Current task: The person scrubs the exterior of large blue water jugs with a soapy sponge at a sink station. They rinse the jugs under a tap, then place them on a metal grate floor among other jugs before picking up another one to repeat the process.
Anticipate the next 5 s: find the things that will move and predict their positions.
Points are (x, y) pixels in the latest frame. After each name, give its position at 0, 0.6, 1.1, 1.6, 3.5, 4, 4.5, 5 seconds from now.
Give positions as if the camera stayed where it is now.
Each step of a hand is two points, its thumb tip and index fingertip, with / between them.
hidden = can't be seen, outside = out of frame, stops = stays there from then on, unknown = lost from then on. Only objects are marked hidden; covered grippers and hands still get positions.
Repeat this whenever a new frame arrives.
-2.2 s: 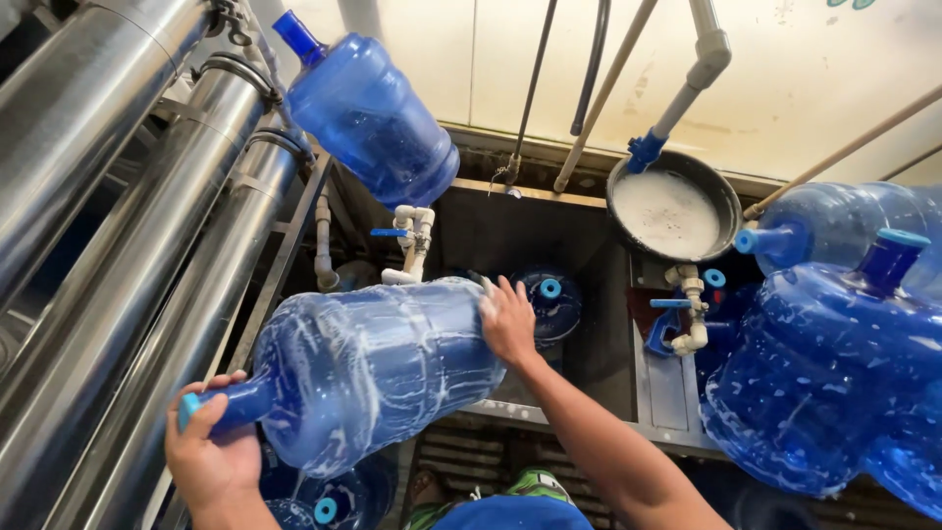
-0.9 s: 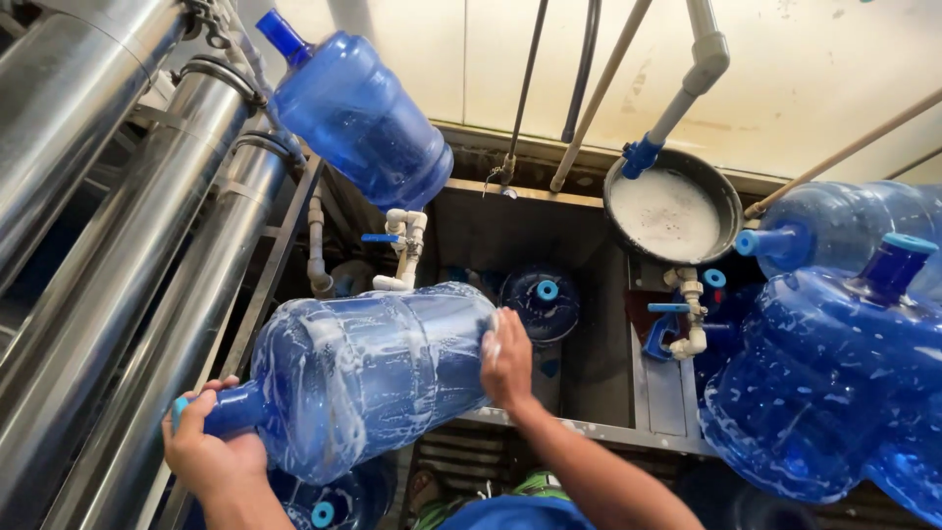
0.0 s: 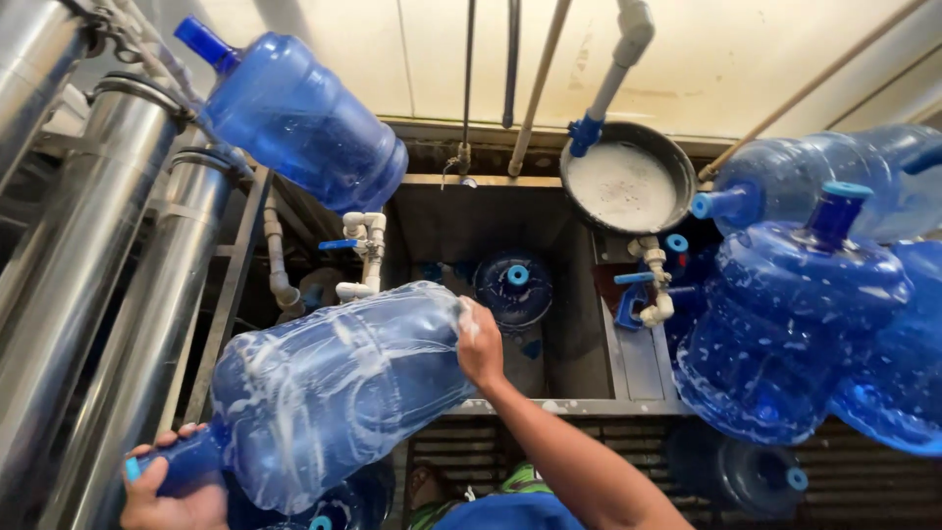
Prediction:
soapy blue water jug with light blue cap: (336, 395) (334, 382) (342, 391) (329, 398) (352, 382) (340, 386) (382, 384) (494, 366)
white soapy sponge: (465, 319) (453, 323) (447, 296) (457, 341) (465, 336) (516, 359) (562, 380) (603, 399)
left hand: (164, 470)/(146, 452) (177, 401)/(187, 411) (185, 404)/(187, 416) (185, 405)/(192, 407) (221, 413)/(200, 384) (198, 392)/(205, 398) (220, 365)/(207, 381) (451, 385)/(429, 347)
right hand: (467, 313)/(460, 298) (449, 318)/(453, 302) (444, 289)/(446, 306) (454, 329)/(443, 320) (456, 328)/(440, 335) (461, 339)/(461, 343) (524, 378)/(519, 378) (600, 381)/(596, 388)

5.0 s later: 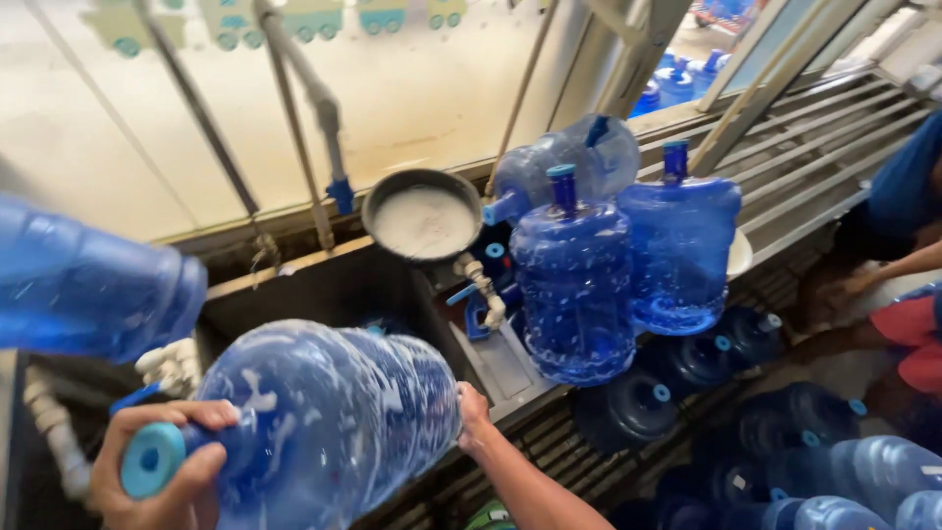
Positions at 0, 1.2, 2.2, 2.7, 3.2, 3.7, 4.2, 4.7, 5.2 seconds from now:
soapy blue water jug with light blue cap: (316, 420) (365, 395) (391, 457) outside outside outside outside outside outside
white soapy sponge: (458, 400) (491, 324) (479, 425) outside outside hidden hidden hidden outside
left hand: (222, 453)/(184, 429) (401, 379)/(390, 324) (472, 479)/(461, 364) outside outside outside outside outside outside
right hand: (450, 387)/(448, 394) (455, 322)/(476, 297) (409, 476)/(466, 397) outside outside outside outside outside outside

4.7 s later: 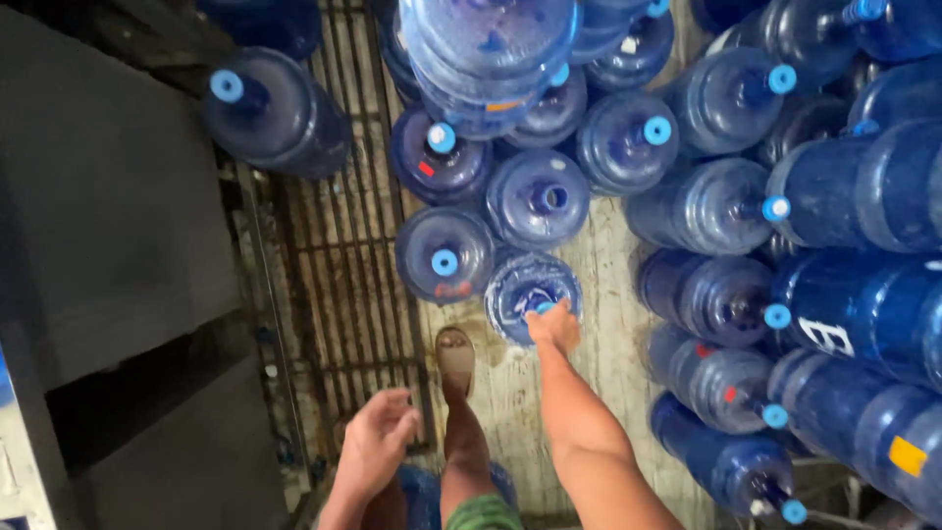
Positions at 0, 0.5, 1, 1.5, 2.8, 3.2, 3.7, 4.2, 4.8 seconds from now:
soapy blue water jug with light blue cap: (533, 297) (502, 315) (502, 315) (502, 315) (502, 315) (502, 315) hidden hidden hidden
blue water jug with marker writing: (277, 115) (277, 115) (277, 115) (246, 131) (69, 416) outside outside outside outside
white soapy sponge: hidden (420, 325) (416, 311) (450, 353) (436, 320) (349, 373) outside outside outside
left hand: (414, 413)/(411, 397) (384, 385)/(388, 380) (285, 297)/(277, 298) (246, 116)/(216, 81) unknown
right hand: (530, 314)/(560, 307) (414, 323)/(414, 319) (404, 297)/(406, 287) (447, 344)/(446, 333) (423, 305)/(419, 306) (331, 364)/(330, 363) outside outside outside

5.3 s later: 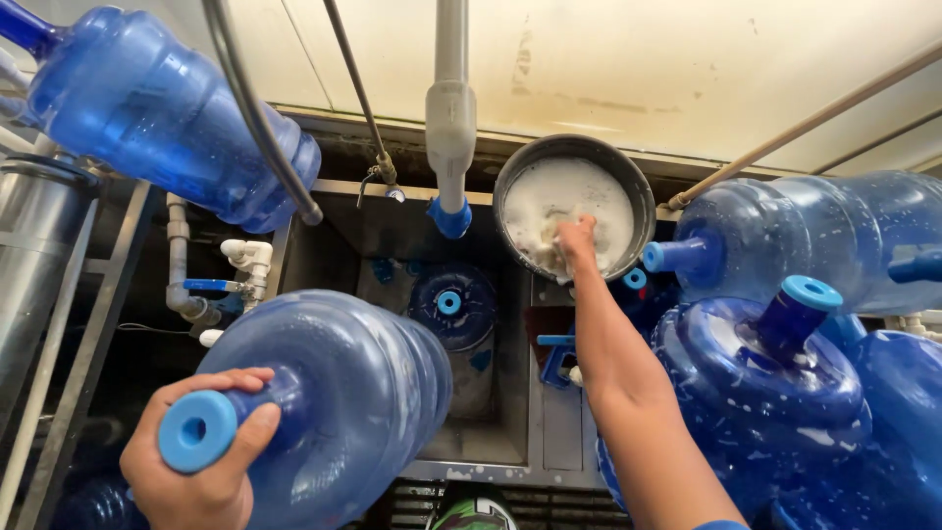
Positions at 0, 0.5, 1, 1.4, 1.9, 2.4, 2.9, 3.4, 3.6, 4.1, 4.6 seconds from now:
blue water jug with marker writing: (324, 405) (245, 443) (161, 472) (124, 494) (130, 490) (187, 448) (252, 398) (220, 436) (177, 461) (210, 435) (175, 454)
white soapy sponge: (556, 236) (426, 351) (295, 324) (358, 395) (314, 332) (327, 435) (252, 361) (266, 421) (146, 424) (340, 375) (151, 343)
left hand: (276, 400)/(235, 385) (147, 440)/(105, 427) outside outside (74, 518)/(37, 488) (110, 500)/(69, 470) (154, 448)/(127, 414) (50, 459)/(25, 460) (26, 502)/outside (16, 483)/(2, 482) outside
right hand: (559, 238)/(581, 217) (418, 349)/(419, 363) (290, 338)/(288, 325) (354, 395)/(369, 371) (306, 338)/(314, 321) (310, 454)/(337, 411) (249, 375)/(269, 330) (247, 441)/(271, 393) (150, 437)/(131, 398) (325, 389)/(354, 352) (164, 359)/(154, 343)

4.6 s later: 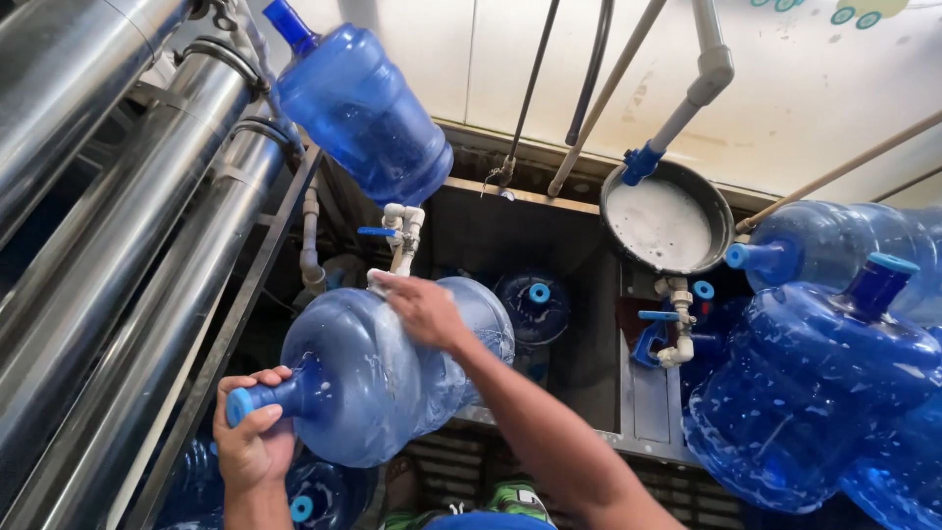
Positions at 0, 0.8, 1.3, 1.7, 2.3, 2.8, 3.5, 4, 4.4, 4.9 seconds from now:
blue water jug with marker writing: (391, 370) (401, 367) (393, 370) (405, 366) (395, 370) (398, 364) (400, 372) (395, 372) (409, 366) (437, 353)
white soapy sponge: (380, 281) (355, 320) (478, 340) (389, 297) (478, 346) (356, 304) (503, 386) (472, 283) (486, 297) (461, 300)
left hand: (275, 413)/(250, 388) (266, 398)/(252, 380) (251, 377)/(238, 377) (286, 392)/(266, 367) (245, 375)/(238, 375) (248, 351)/(244, 361) (257, 350)/(259, 361) (255, 373)/(258, 373) unknown
right hand: (392, 293)/(375, 283) (361, 330)/(341, 304) (468, 358)/(476, 326) (398, 309)/(379, 289) (464, 362)/(478, 327) (355, 310)/(348, 292) (497, 399)/(507, 367) (481, 292)/(468, 274) (488, 305)/(485, 287) (456, 310)/(456, 281)

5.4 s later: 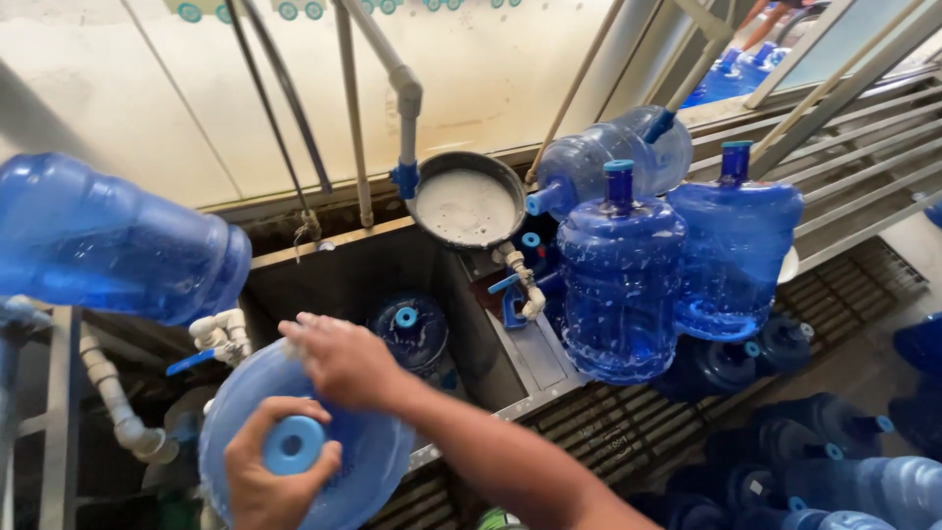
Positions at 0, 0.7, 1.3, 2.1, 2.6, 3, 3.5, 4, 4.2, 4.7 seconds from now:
blue water jug with marker writing: (306, 434) (269, 437) (255, 434) (263, 424) (262, 415) (263, 435) (264, 422) (241, 482) (235, 480) (251, 472)
white soapy sponge: (294, 342) (369, 386) (273, 319) (277, 323) (328, 410) (288, 327) (315, 437) (243, 367) (320, 347) (210, 466)
left hand: (332, 442)/(316, 420) (139, 475)/(97, 492) (224, 451)/(191, 435) (234, 435)/(206, 426) (197, 443)/(163, 433) (271, 454)/(253, 444) (244, 435)/(216, 432) outside outside outside
right hand: (303, 362)/(283, 331) (369, 399)/(377, 364) (278, 321)/(268, 319) (297, 327)/(269, 317) (337, 441)/(320, 397) (290, 335)/(275, 325) (315, 476)/(277, 460) (248, 369)/(237, 377) (316, 348)/(305, 346) (221, 485)/(195, 451)

